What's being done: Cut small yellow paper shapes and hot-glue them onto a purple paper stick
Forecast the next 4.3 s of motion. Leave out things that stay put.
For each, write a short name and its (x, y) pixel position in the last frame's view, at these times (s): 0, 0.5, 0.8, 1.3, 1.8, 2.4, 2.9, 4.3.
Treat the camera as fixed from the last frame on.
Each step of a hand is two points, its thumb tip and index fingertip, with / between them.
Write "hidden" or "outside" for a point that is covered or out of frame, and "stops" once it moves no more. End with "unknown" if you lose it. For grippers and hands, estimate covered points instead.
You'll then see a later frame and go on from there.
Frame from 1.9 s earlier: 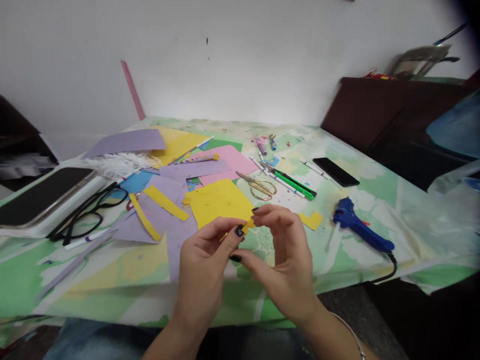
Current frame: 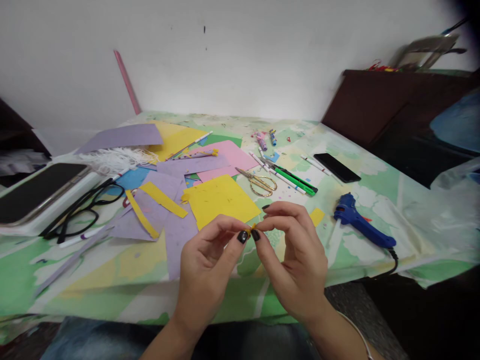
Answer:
left hand: (245, 234)/(249, 231) (245, 232)/(249, 228) (246, 234)/(251, 230) (242, 229)/(242, 222) (242, 227)/(241, 220) (244, 232)/(252, 227) (243, 231)/(253, 228) (242, 226)/(243, 220)

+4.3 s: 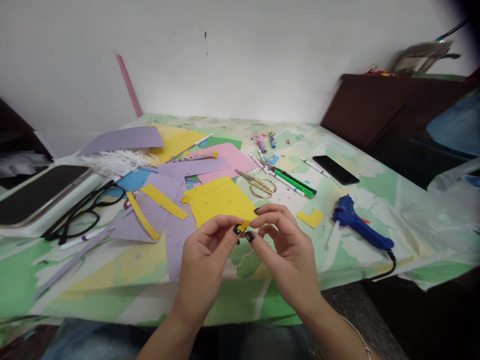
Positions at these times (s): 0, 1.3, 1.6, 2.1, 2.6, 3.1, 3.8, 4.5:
left hand: (242, 227)/(242, 221) (244, 238)/(251, 231) (245, 236)/(253, 232) (244, 235)/(253, 232) (244, 236)/(253, 233) (237, 229)/(242, 227) (241, 235)/(247, 232) (239, 235)/(246, 235)
right hand: (254, 233)/(252, 227) (259, 234)/(256, 233) (261, 231)/(258, 232) (261, 233)/(257, 231) (260, 234)/(256, 232) (264, 230)/(259, 226) (258, 234)/(251, 229) (261, 229)/(257, 229)

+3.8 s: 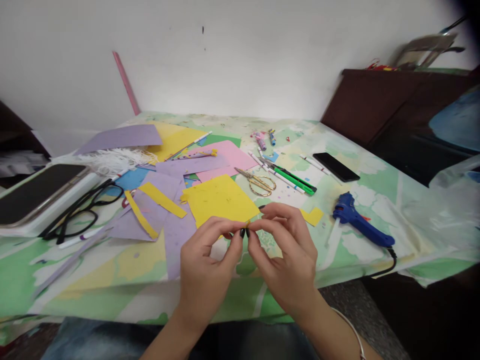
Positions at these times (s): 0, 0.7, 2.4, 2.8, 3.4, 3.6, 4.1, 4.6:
small yellow paper bow shape: (247, 224) (248, 228) (205, 221) (166, 218) (142, 187) (156, 148) (206, 172) (219, 184)
purple paper stick: (198, 154) (198, 154) (198, 154) (200, 148) (205, 133) (208, 175) (227, 203) (223, 210)
left hand: (239, 233)/(246, 230) (238, 233)/(245, 233) (202, 220)/(199, 217) (166, 220)/(159, 220) (141, 190)/(137, 187) (151, 153)/(149, 150) (208, 177)/(208, 173) (219, 184)/(216, 182)
right hand: (257, 232)/(249, 227) (260, 227)/(256, 227) (228, 148)/(231, 146) unknown

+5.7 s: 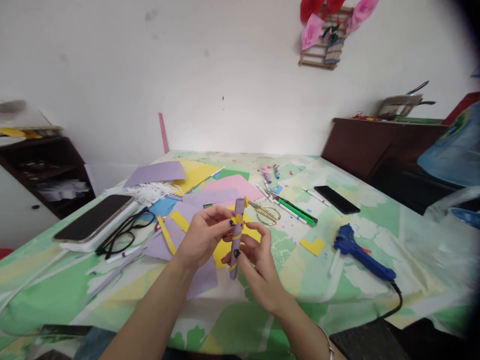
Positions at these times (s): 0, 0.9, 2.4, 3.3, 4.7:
blue hot glue gun: (360, 253) (360, 253) (314, 241) (316, 228) (288, 219)
small yellow paper bow shape: (238, 220) (244, 226) (246, 229) (258, 237) (253, 230)
purple paper stick: (237, 238) (240, 234) (242, 228) (250, 230) (232, 220)
left hand: (239, 220)/(233, 220) (242, 228)/(239, 228) (242, 230)/(249, 231) (246, 239)/(255, 244) (251, 233)/(249, 229)
right hand: (238, 252)/(245, 232) (324, 240)/(323, 227) (318, 259)/(304, 254) (285, 242)/(291, 239) (254, 237)/(261, 228)

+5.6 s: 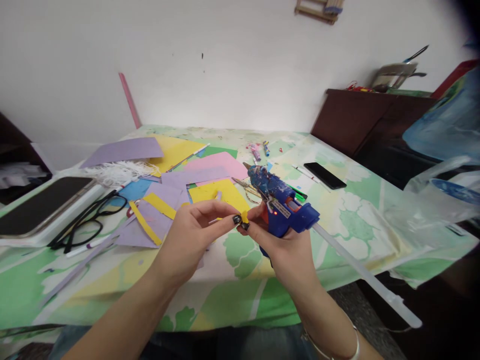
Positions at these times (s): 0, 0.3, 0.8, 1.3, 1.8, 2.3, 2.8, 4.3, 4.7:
blue hot glue gun: (279, 202) (280, 204) (348, 209) (322, 222) (299, 234) (290, 235) (285, 233) (285, 236) (311, 234)
small yellow paper bow shape: (244, 217) (241, 216) (226, 208) (225, 216) (242, 235) hidden hidden (243, 229) (233, 227)
left hand: (241, 216)/(239, 213) (240, 216)/(239, 215) (225, 208)/(224, 207) (224, 219)/(220, 214) (234, 241)/(242, 236) (237, 239)/(245, 235) (240, 239)/(245, 235) (237, 238)/(242, 233) (230, 226)/(233, 223)
right hand: (244, 223)/(254, 216) (247, 223)/(254, 221) (299, 227)/(314, 220) unknown

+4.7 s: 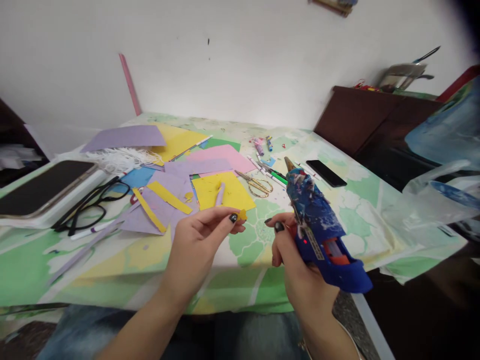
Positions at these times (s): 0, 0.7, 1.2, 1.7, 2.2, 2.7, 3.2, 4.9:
blue hot glue gun: (318, 226) (284, 262) (274, 262) (275, 262) (276, 263) (278, 262) (279, 264) (282, 275)
small yellow paper bow shape: (241, 216) (204, 217) (195, 230) (197, 233) (197, 232) (197, 233) (199, 232) (202, 230)
left hand: (238, 215)/(241, 213) (218, 221)/(208, 212) (214, 233)/(200, 228) (214, 236)/(204, 230) (219, 235)/(204, 231) (216, 231)/(203, 230) (218, 235)/(202, 230) (214, 228)/(203, 230)
right hand: (277, 228)/(274, 224) (256, 277)/(259, 291) (247, 277)/(253, 278) (246, 280)/(256, 280) (247, 279)/(262, 288) (248, 276)/(257, 282) (248, 279)/(256, 282) (245, 284)/(256, 290)

